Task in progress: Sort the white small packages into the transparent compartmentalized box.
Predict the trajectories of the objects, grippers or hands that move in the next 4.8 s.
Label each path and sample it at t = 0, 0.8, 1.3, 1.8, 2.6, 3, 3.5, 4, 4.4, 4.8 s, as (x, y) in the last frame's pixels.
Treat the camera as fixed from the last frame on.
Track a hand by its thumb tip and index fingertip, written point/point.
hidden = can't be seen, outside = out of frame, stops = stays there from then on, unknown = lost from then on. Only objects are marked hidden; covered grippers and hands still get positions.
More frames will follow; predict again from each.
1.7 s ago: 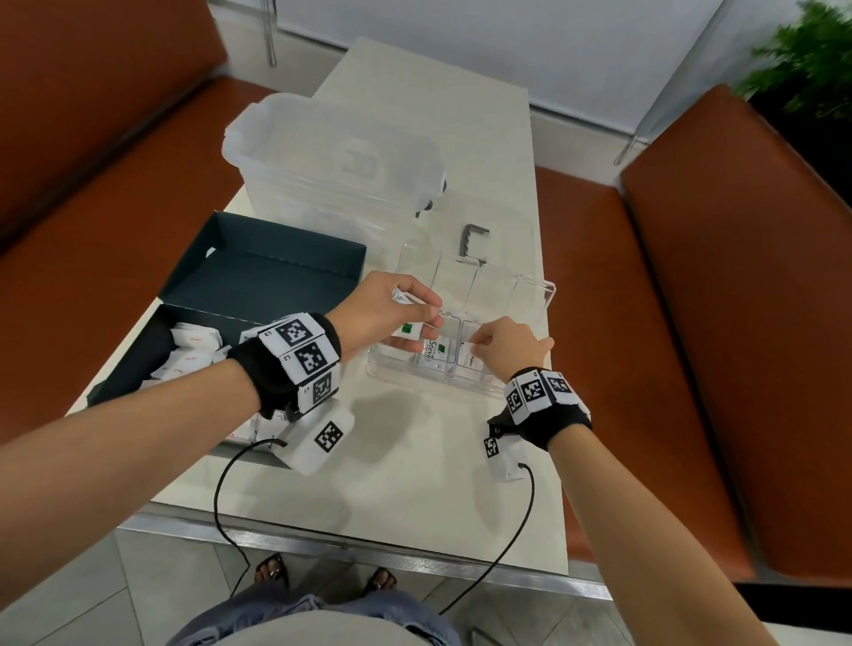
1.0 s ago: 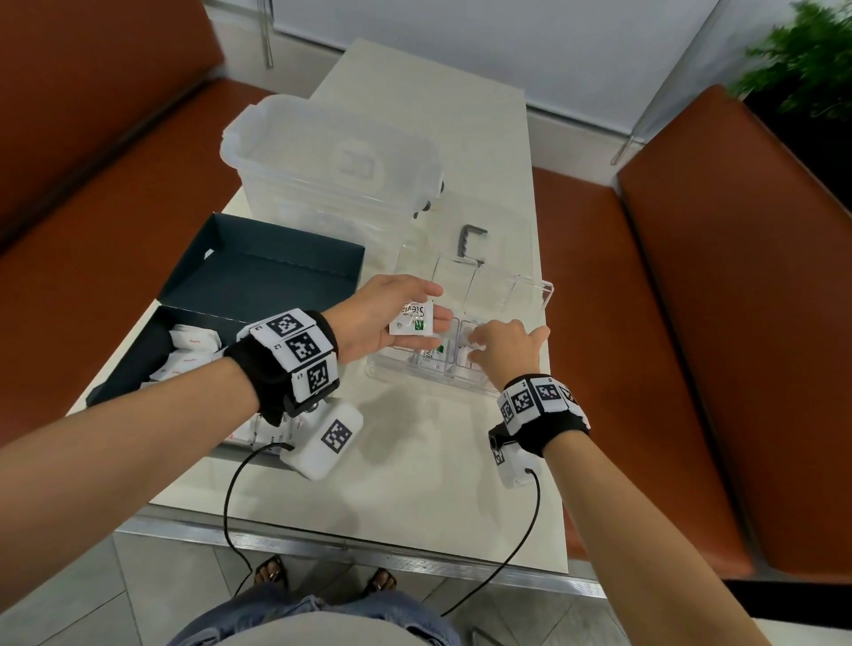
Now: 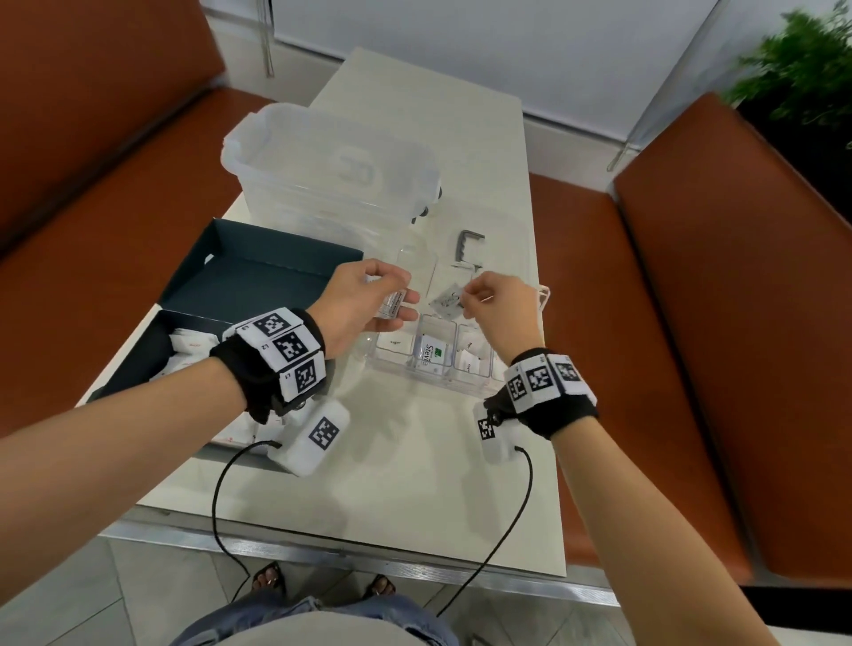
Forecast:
white packet with green logo: (390, 305) (382, 297) (415, 295) (430, 296) (430, 326) (430, 346) (430, 346) hidden hidden hidden
white packet with green logo: (449, 301) (433, 329) hidden hidden hidden hidden hidden hidden hidden hidden
left hand: (410, 276)/(409, 279) (389, 304)/(384, 266) (424, 306)/(417, 295) (432, 306)/(433, 297) (389, 352)/(399, 341) (393, 353)/(399, 342) (392, 343)/(399, 334) (231, 288)/(235, 269) (144, 335)/(160, 308) (141, 340)/(165, 321)
right hand: (468, 292)/(463, 293) (451, 321)/(450, 308) (446, 276)/(437, 289) (446, 283)/(451, 269) (453, 316)/(451, 314) (455, 322)/(449, 317) (453, 319)/(453, 309) (276, 286)/(269, 285) (194, 370)/(185, 342) (121, 411)/(147, 382)

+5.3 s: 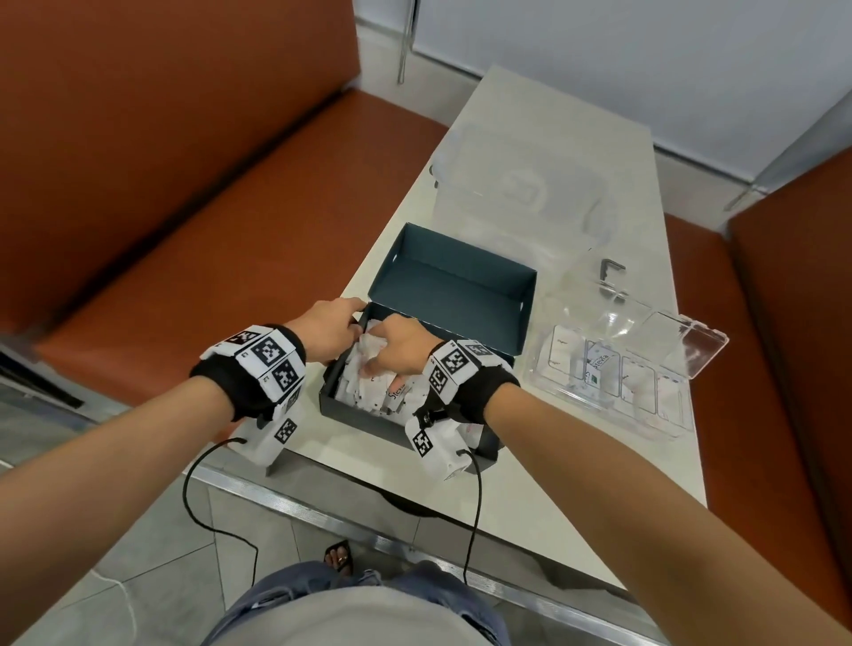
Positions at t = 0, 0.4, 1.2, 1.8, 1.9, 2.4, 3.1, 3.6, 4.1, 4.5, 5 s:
bunch of small white packets: (374, 353) (425, 318) (593, 310) (637, 313) (633, 315) (632, 318) (654, 320) (641, 325) (635, 328) (629, 331) (625, 337)
white packet with red print: hidden hidden hidden (703, 312) (718, 309) (670, 347) (716, 336) (681, 390) (675, 398) (666, 399) (683, 402)
left hand: (356, 324)/(368, 308) (395, 266)/(397, 256) (615, 305)/(619, 306) (646, 313)/(636, 311) (644, 314)/(638, 313) (653, 329)/(651, 330) (678, 339)/(665, 336) (667, 345)/(653, 336) (660, 345)/(646, 339) (655, 351)/(640, 343) (646, 342)/(643, 346)
right hand: (361, 375)/(365, 356) (425, 313)/(423, 303) (611, 306)/(596, 307) (698, 316)/(676, 319) (713, 314)/(706, 309) (665, 331)/(657, 319) (712, 324)/(706, 319) (698, 375)/(685, 376) (698, 377)/(685, 373) (684, 381)/(672, 381) (692, 357)/(684, 354)

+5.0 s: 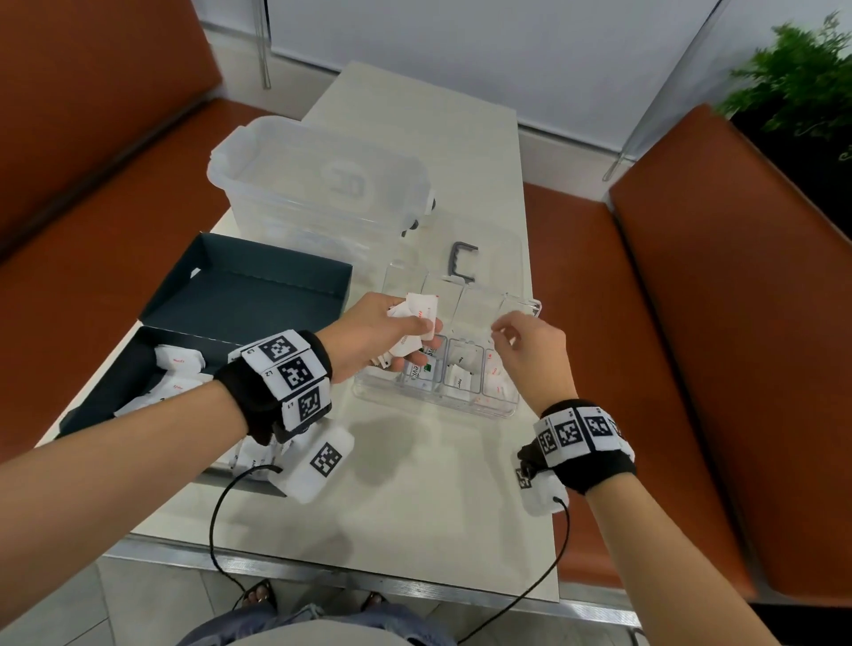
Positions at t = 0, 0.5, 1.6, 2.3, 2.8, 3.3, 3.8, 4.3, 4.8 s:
bunch of small white packets: (413, 321) (412, 334) (411, 346) (414, 347) (392, 342) (391, 340) (408, 333) (401, 334) (401, 332)
white packet with red print: hidden (491, 322) (497, 373) (500, 383) hidden hidden hidden hidden hidden
white packet with dark print: hidden hidden hidden (466, 322) (460, 368) (459, 370) hidden hidden hidden
white packet with dark print: hidden hidden hidden hidden hidden (402, 334) (429, 339) (445, 330) (436, 338)
left hand: (431, 323)/(435, 327) (438, 335)/(444, 332) (438, 311)/(444, 333) (432, 330)/(447, 332) (408, 326)/(421, 328) (408, 307)/(420, 322) (431, 327)/(431, 318) (429, 327)/(435, 316) (432, 311)/(443, 314)
right hand: (498, 329)/(493, 328) (508, 311)/(503, 305) (510, 351)/(504, 349) (484, 313)/(480, 312) (479, 340)/(477, 345) (474, 338)/(471, 329) (441, 319)/(446, 317) (462, 322)/(458, 316) (447, 324)/(453, 324)

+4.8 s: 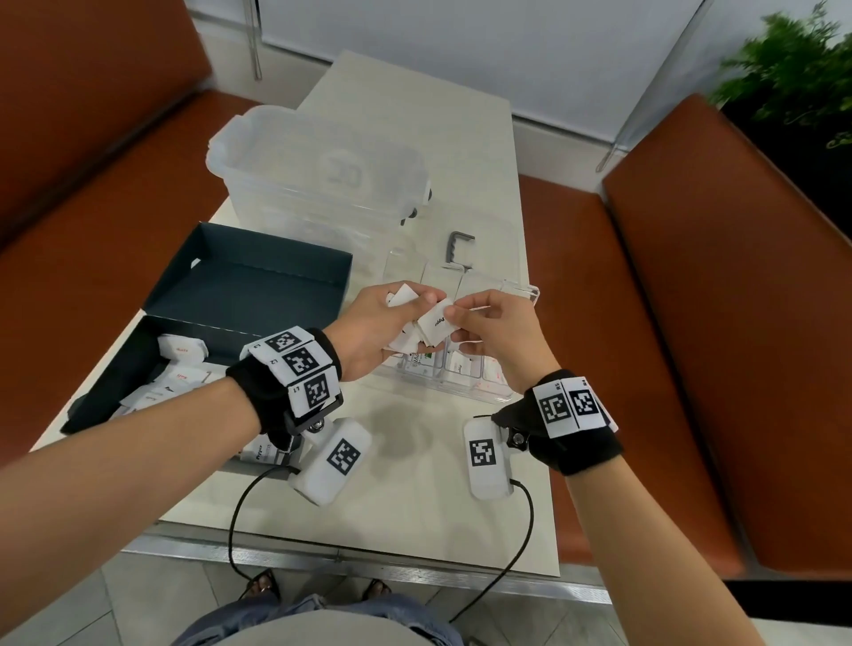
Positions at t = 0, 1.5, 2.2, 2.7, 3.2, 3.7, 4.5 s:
bunch of small white packets: (403, 317) (395, 315) (414, 328) (445, 313) (438, 317) (437, 317) (437, 329)
white packet with dark print: (438, 322) (460, 358) hidden hidden hidden hidden hidden
white packet with red print: hidden hidden (424, 312) (518, 314) (496, 356) (494, 357) (497, 363)
left hand: (434, 296)/(444, 299) (415, 289)/(424, 295) (424, 325)/(445, 313) (459, 314)/(460, 304) (452, 315)/(453, 307) (451, 316)/(452, 308) (452, 326)/(456, 320)
right hand: (448, 309)/(455, 309) (476, 331)/(473, 332) (435, 301)/(434, 292) (523, 307)/(518, 307) (513, 340)/(508, 344) (511, 345)/(509, 348) (517, 345)/(503, 349)

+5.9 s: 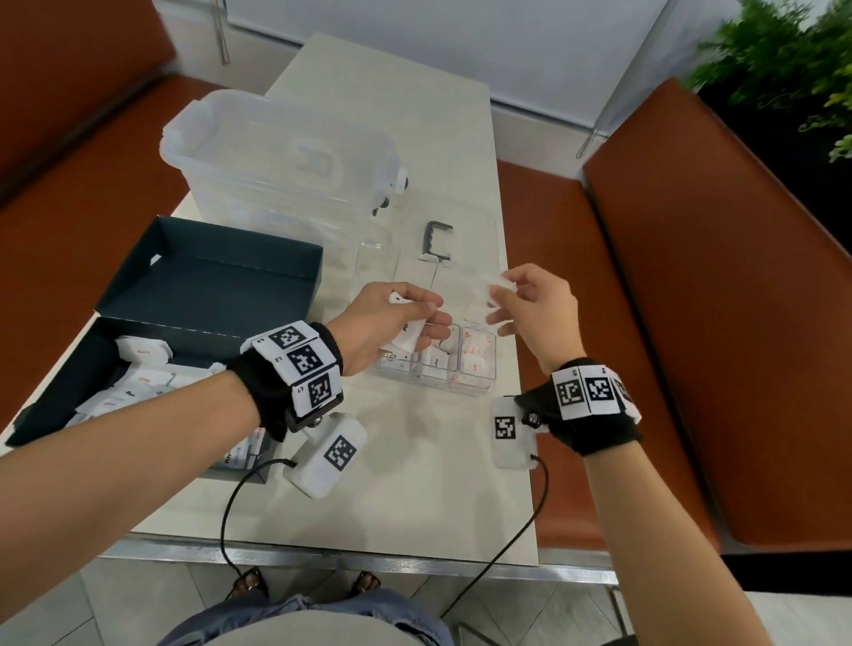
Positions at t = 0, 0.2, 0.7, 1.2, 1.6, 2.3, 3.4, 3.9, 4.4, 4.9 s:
bunch of small white packets: (405, 326) (396, 330) (390, 333) (393, 333) (397, 329) (406, 323) (373, 303) (370, 311) (384, 323) (401, 322)
white packet with red print: (495, 292) (483, 329) (470, 351) (472, 353) hidden hidden hidden hidden hidden hidden
white packet with dark print: hidden hidden hidden hidden (401, 325) (458, 311) (449, 326) (431, 349) (433, 352) hidden
left hand: (434, 309)/(439, 306) (423, 313)/(430, 310) (417, 312)/(424, 311) (417, 304)/(425, 312) (411, 281)/(427, 305) (424, 334)/(428, 306) (403, 314)/(403, 299) (402, 319)/(401, 308) (377, 326)/(405, 308) (407, 327)/(424, 310)
right hand: (494, 286)/(496, 282) (494, 327)/(489, 329) (487, 344)/(480, 342) (491, 334)/(478, 335) (419, 309)/(421, 297) (475, 301)/(469, 293) (457, 302)/(453, 301) (446, 336)/(435, 340) (446, 335)/(439, 335) (433, 316)/(435, 312)

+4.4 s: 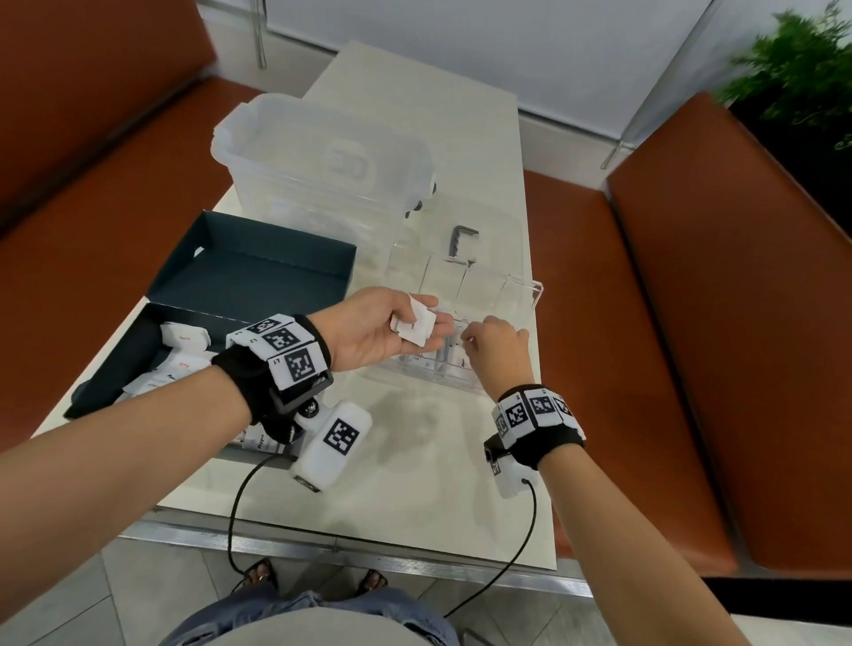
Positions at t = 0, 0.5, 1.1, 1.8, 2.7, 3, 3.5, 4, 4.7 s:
bunch of small white packets: (415, 321) (432, 321) (416, 314) (417, 304) (446, 311) (449, 303) (462, 348) hidden hidden
white packet with dark print: hidden (454, 323) (452, 324) (479, 291) (449, 311) (451, 303) (462, 348) hidden hidden
left hand: (409, 323)/(436, 308) (439, 325)/(455, 310) (446, 318)/(444, 311) (419, 295)/(444, 294) (440, 298)/(459, 317) (443, 287)/(460, 309) (426, 302)/(438, 310) (410, 294)/(427, 308) (264, 274)/(283, 277)
right hand: (472, 336)/(465, 337) (464, 316)/(467, 312) (461, 306)/(460, 300) (498, 286)/(498, 282) (462, 299)/(457, 297) (466, 297)/(460, 294) (474, 331)/(464, 334) (485, 349)/(470, 353) (302, 321)/(295, 324)

